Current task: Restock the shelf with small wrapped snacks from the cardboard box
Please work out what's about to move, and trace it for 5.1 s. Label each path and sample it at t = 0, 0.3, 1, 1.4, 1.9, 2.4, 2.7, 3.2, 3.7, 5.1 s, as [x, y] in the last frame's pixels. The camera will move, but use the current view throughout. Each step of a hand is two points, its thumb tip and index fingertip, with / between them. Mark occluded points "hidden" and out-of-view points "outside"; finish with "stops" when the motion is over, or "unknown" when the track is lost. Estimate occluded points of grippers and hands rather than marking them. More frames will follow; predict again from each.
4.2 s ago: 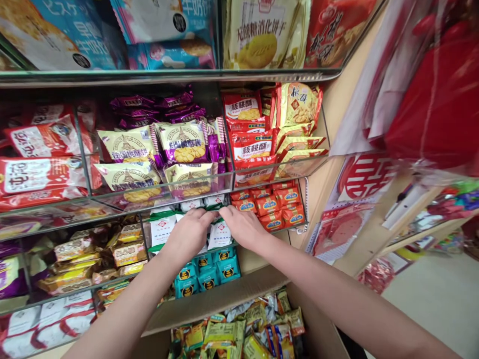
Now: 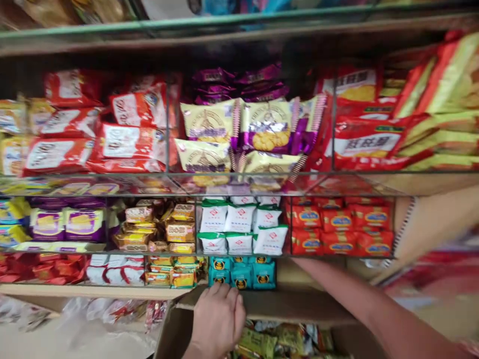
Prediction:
open cardboard box: [269, 331] outside outside outside outside outside outside outside outside outside
left hand: [237, 296]/[238, 303] [243, 295]/[239, 301] [262, 347]/[272, 327] outside outside outside outside/[280, 343] outside outside [209, 285]/[206, 292]

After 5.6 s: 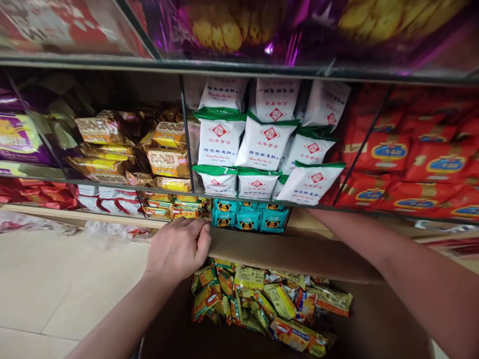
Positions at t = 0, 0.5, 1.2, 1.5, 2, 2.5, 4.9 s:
open cardboard box: [281, 307] [270, 312] [294, 337] [294, 337] [294, 337] [294, 337] [262, 318]
yellow and green snack packet: hidden hidden hidden [276, 313] [290, 305] [303, 312] hidden
left hand: [206, 227]/[202, 233] [207, 223]/[201, 225] [218, 300]/[234, 286] [277, 313]/[266, 297] [289, 295]/[276, 299] [315, 338]/[298, 293] [205, 226]/[197, 233]

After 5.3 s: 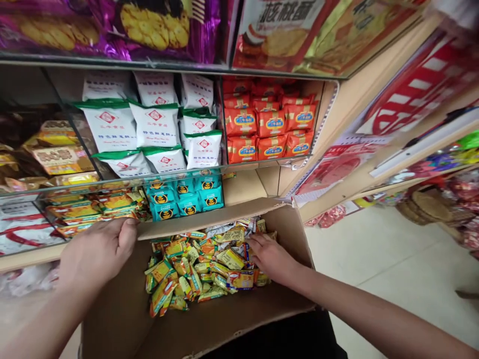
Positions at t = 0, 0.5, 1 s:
orange snack packet with blue edge: [241, 280] [230, 278] [225, 272]
left hand: [132, 221]/[129, 231] [229, 295]/[225, 259] [235, 286]/[228, 271]
right hand: [254, 254]/[247, 247] [240, 280]/[241, 268] [238, 286]/[235, 274]

